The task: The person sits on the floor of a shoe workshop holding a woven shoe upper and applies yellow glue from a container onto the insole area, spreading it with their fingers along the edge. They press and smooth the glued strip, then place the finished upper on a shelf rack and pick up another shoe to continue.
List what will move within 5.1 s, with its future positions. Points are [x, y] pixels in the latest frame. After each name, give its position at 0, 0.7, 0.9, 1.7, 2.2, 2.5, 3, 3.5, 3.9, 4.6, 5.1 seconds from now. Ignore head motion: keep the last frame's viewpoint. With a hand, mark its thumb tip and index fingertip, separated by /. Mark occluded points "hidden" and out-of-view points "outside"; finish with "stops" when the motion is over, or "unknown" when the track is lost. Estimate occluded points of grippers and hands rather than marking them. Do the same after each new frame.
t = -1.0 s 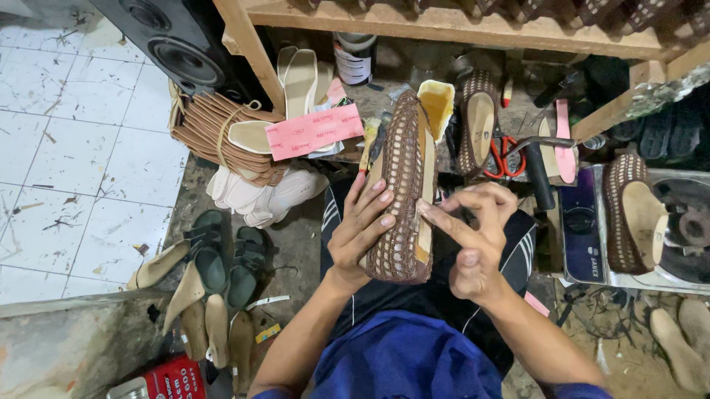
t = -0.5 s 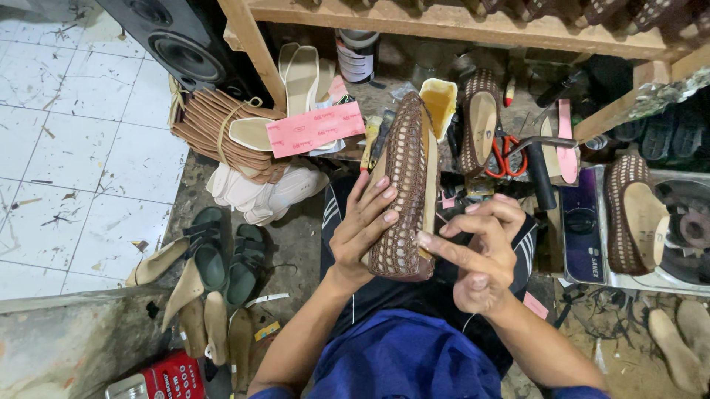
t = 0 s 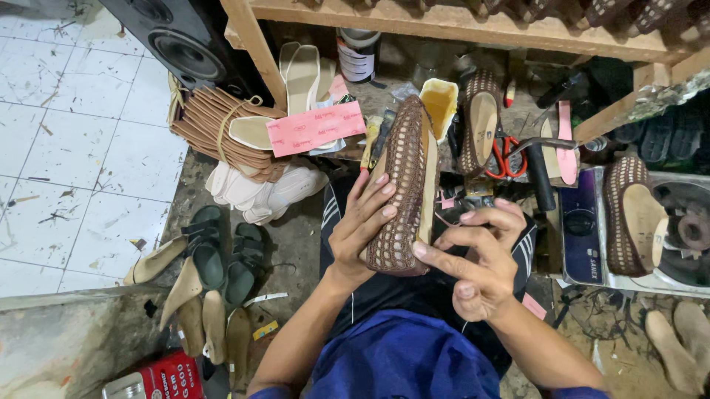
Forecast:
brown woven shoe: [403, 191] [362, 191] [370, 188] [399, 200] [405, 202] [406, 203] [412, 214] [414, 222] [415, 234] [412, 251] [412, 256]
left hand: [404, 228]/[393, 206] [367, 224]/[351, 200] [375, 220]/[360, 197] [400, 234]/[390, 210] [406, 236]/[395, 208] [407, 237]/[397, 208] [415, 246]/[400, 211] [415, 248]/[405, 211] [417, 259]/[408, 211] [421, 277]/[413, 215] [422, 287]/[414, 224]
right hand: [457, 284]/[419, 241] [442, 144]/[429, 132] [441, 183]/[425, 166] [474, 271]/[422, 230] [471, 269]/[424, 228] [467, 268]/[420, 229] [460, 287]/[426, 247] [473, 283]/[420, 241] [464, 285]/[428, 245] [472, 287]/[432, 245] [464, 286]/[430, 241]

